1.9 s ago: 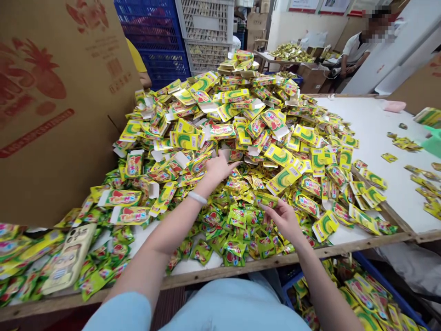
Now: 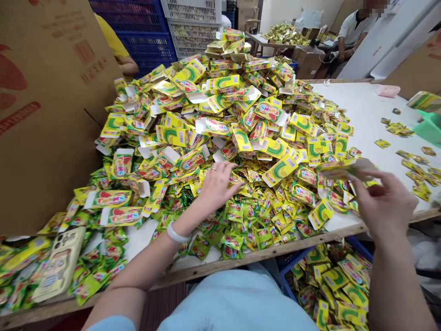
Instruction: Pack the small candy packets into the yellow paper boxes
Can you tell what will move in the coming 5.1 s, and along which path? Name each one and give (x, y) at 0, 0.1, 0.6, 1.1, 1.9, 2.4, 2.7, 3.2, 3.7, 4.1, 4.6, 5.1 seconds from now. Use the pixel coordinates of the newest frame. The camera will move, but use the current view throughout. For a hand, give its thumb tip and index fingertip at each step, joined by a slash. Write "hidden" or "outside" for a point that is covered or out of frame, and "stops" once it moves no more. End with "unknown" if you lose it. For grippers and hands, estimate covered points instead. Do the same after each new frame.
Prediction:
yellow paper candy box: (341, 169) (362, 166) hidden hidden hidden hidden hidden hidden hidden hidden hidden hidden
yellow paper candy box: (280, 170) (280, 170) (280, 170) (280, 170) (274, 162) (254, 209) (251, 224) (249, 251) (367, 181) hidden hidden hidden
bunch of small candy packets: hidden hidden (260, 191) (274, 190) (314, 202) (274, 197) (268, 212) hidden hidden hidden hidden hidden
bunch of small candy packets: hidden hidden hidden hidden hidden hidden hidden hidden hidden hidden (260, 187) (245, 186)
left hand: (246, 186)/(240, 169) (238, 180)/(227, 170) (231, 169)/(233, 168) (270, 187)/(272, 192) (270, 179)/(284, 156) (273, 239)/(258, 223) (264, 260)/(254, 242) (263, 297)/(253, 272) (263, 229)/(262, 205) (233, 222)/(238, 212) (238, 174)/(243, 175) (250, 200)/(245, 181)
right hand: (341, 179)/(348, 176) (326, 178)/(335, 174) (260, 196)/(267, 201) (270, 196)/(268, 187) (313, 206)/(312, 205) (275, 203)/(270, 199) (266, 218)/(258, 217) (269, 248)/(269, 252) (357, 197)/(363, 191) (251, 197)/(252, 198) (267, 184)/(264, 188) (246, 192)/(249, 175)

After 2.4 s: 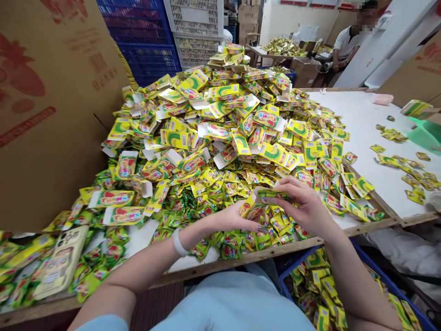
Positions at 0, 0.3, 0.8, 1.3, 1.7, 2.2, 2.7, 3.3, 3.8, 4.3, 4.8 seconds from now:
yellow paper candy box: (251, 207) (248, 220) (247, 244) (354, 180) hidden hidden hidden hidden hidden hidden hidden
yellow paper candy box: (240, 144) (240, 144) (240, 144) (240, 144) (240, 144) (240, 144) (240, 144) (241, 142) (245, 178) (238, 181) (242, 195)
bunch of small candy packets: (269, 195) (263, 209) hidden hidden hidden hidden hidden hidden hidden hidden hidden
bunch of small candy packets: hidden hidden hidden hidden hidden (257, 187) (243, 187) (263, 196) (237, 205) (240, 212) (256, 178)
left hand: (267, 234)/(255, 221) (260, 254)/(251, 239) (258, 287)/(250, 267) (259, 227)/(258, 204) (231, 221)/(236, 211) (236, 175)/(242, 176) (247, 199)/(243, 182) (241, 143)/(228, 133) (241, 189)/(243, 179) (241, 197)/(243, 201) (255, 214)/(244, 214)
right hand: (270, 200)/(265, 197) (261, 215)/(254, 214) (264, 243)/(264, 247) (347, 195)/(352, 189) (249, 197)/(250, 198) (263, 184)/(261, 188) (243, 191)/(247, 176) (266, 196)/(262, 192) (239, 207)/(231, 207) (246, 213)/(242, 212) (254, 182)/(252, 179)

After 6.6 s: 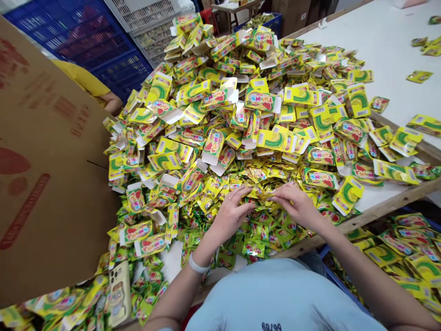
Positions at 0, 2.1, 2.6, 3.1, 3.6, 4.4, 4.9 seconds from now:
yellow paper candy box: (213, 145) (243, 201) (244, 208) (249, 218) (264, 232) hidden hidden
bunch of small candy packets: (263, 195) (274, 181) (254, 194) (256, 213) hidden hidden hidden
left hand: (251, 209)/(257, 209) (262, 212)/(257, 205) (262, 220)/(260, 210) (272, 239)/(264, 228) (282, 262)/(282, 224) (227, 187)/(233, 188) (225, 195)/(224, 186)
right hand: (275, 198)/(271, 201) (271, 191)/(262, 187) (258, 195)/(249, 200) (264, 213)/(256, 219) (276, 243)/(273, 246) (255, 204)/(257, 204) (264, 199)/(261, 198)

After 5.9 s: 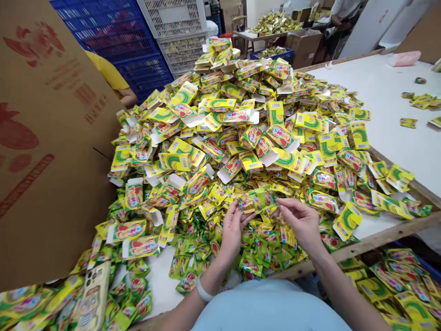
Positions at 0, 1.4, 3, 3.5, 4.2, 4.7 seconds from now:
yellow paper candy box: (240, 117) (247, 198) (410, 131) (424, 123) (424, 123) hidden
bunch of small candy packets: (256, 201) (258, 220) hidden hidden hidden hidden
bunch of small candy packets: hidden hidden hidden (286, 219) (277, 209) (293, 209)
right hand: (280, 206)/(277, 203) (258, 225)/(252, 218) (399, 163)/(407, 143) (291, 214)/(297, 212) (282, 216)/(288, 205) (289, 215)/(285, 211)

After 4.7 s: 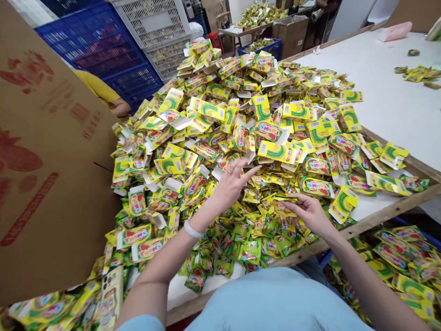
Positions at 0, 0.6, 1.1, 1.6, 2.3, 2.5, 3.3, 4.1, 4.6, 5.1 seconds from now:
yellow paper candy box: (233, 165) (250, 207) (255, 225) (271, 207) (406, 107) (406, 107) (406, 107) (406, 107) (406, 107) hidden
yellow paper candy box: hidden hidden hidden hidden hidden hidden hidden (250, 171) (246, 198) (240, 208)
bunch of small candy packets: (287, 200) (294, 183) (263, 221) hidden hidden hidden hidden hidden hidden hidden
bunch of small candy packets: hidden hidden hidden hidden (288, 220) (287, 219) (267, 207) (284, 202) (254, 217) (262, 197)
left hand: (243, 184)/(260, 173) (264, 218)/(262, 203) (272, 243)/(261, 199) (283, 224)/(271, 181) (269, 224)/(265, 209) (268, 219)/(263, 204) (261, 212)/(261, 201) (232, 173)/(233, 172) (232, 199)/(249, 188) (258, 219)/(256, 211)
right hand: (283, 205)/(280, 202) (288, 189)/(287, 181) (268, 226)/(260, 225) (285, 209)/(278, 214) (293, 216)/(297, 217) (290, 220)/(297, 217) (270, 213)/(270, 205) (281, 209)/(276, 204) (261, 217)/(251, 216) (265, 205)/(259, 197)

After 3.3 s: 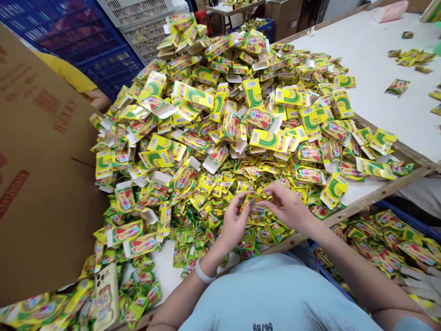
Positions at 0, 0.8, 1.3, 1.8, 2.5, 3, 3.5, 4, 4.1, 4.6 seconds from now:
yellow paper candy box: hidden (238, 162) (238, 189) (233, 199) (241, 211) (254, 231) (345, 110) (365, 113) stops
bunch of small candy packets: (258, 198) (275, 192) (245, 208) (251, 187) (247, 207) hidden hidden hidden hidden hidden
bunch of small candy packets: hidden hidden hidden hidden hidden hidden hidden (260, 218) (252, 220) (267, 197)
left hand: (252, 203)/(252, 192) (220, 165)/(222, 164) (220, 191)/(239, 179) (248, 210)/(246, 202) (256, 222)/(255, 202) (268, 247)/(260, 201) (256, 220)/(249, 206) (240, 216)/(250, 220) (241, 210)/(253, 219) (251, 196)/(253, 182)
right hand: (261, 203)/(261, 195) (271, 199)/(266, 194) (252, 208)/(243, 207) (255, 196)/(248, 187) (253, 209)/(249, 210) (263, 236)/(260, 245) (272, 200)/(264, 191) (267, 215)/(270, 221) (260, 219)/(263, 225) (263, 202)/(259, 199)

